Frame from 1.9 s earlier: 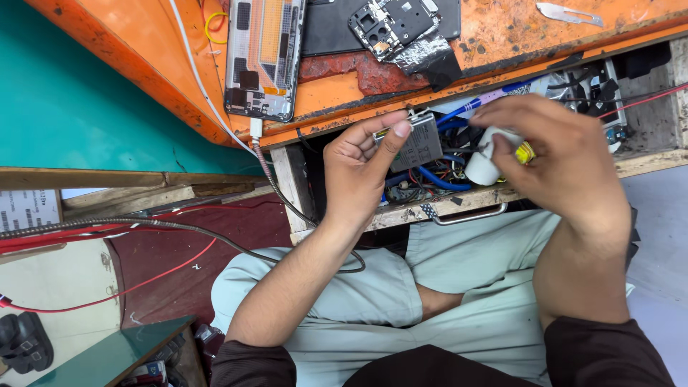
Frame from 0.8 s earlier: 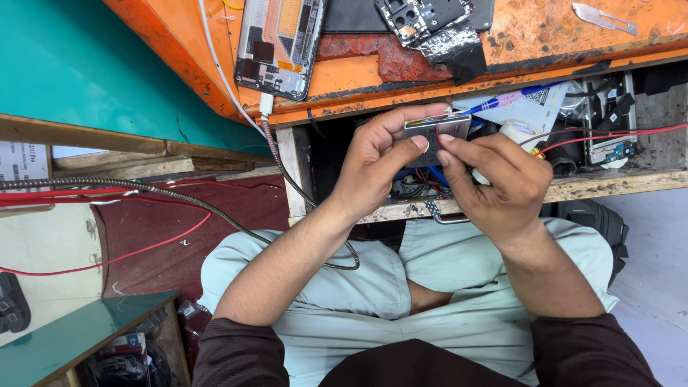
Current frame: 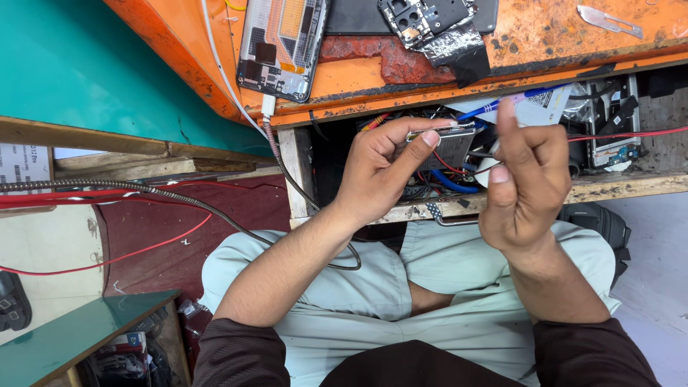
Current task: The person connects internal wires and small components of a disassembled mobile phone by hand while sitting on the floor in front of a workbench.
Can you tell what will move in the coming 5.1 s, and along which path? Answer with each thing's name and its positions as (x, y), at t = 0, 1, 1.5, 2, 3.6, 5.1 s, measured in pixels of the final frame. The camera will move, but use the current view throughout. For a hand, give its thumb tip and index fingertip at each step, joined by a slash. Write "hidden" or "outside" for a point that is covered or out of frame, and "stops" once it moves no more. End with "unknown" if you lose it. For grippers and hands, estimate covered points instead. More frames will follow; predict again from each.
flat grey phone battery: (449, 143) (450, 149) (456, 157) stops
red and black power lead: (597, 137) (599, 131) (621, 126) (612, 129) (606, 131) (605, 131)
left hand: (433, 140)/(451, 126) (439, 148)/(454, 137) (445, 159)/(459, 147) stops
right hand: (498, 155)/(505, 111) (463, 151)/(483, 143) (470, 156)/(497, 142) (466, 156)/(480, 147) (463, 152)/(477, 145) (461, 151)/(475, 145)

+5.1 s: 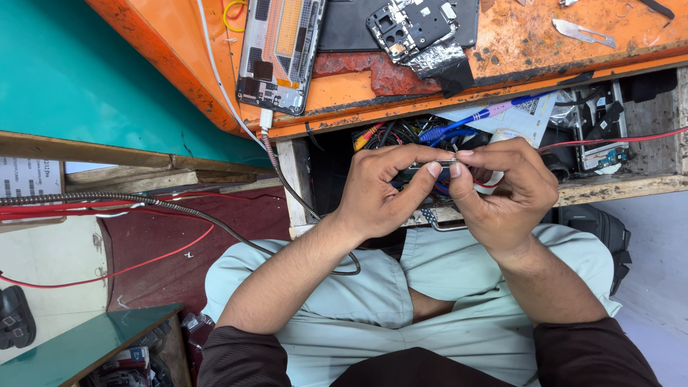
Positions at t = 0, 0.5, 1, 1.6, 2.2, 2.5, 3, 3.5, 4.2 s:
flat grey phone battery: (445, 168) (444, 167) (444, 167) (443, 166) (444, 166) (444, 166) (444, 166) (442, 162) (432, 147)
red and black power lead: (589, 142) (588, 141) (589, 141) (590, 140) (591, 142) (592, 142) (593, 142) (605, 136) (608, 124)
right hand: (453, 163)/(467, 157) (454, 160)/(467, 155) (453, 162)/(466, 155) (451, 162)/(464, 154) (452, 162)/(464, 155) (452, 162)/(464, 155) (451, 162)/(465, 154) (452, 158)/(465, 149) (445, 145)/(454, 133)

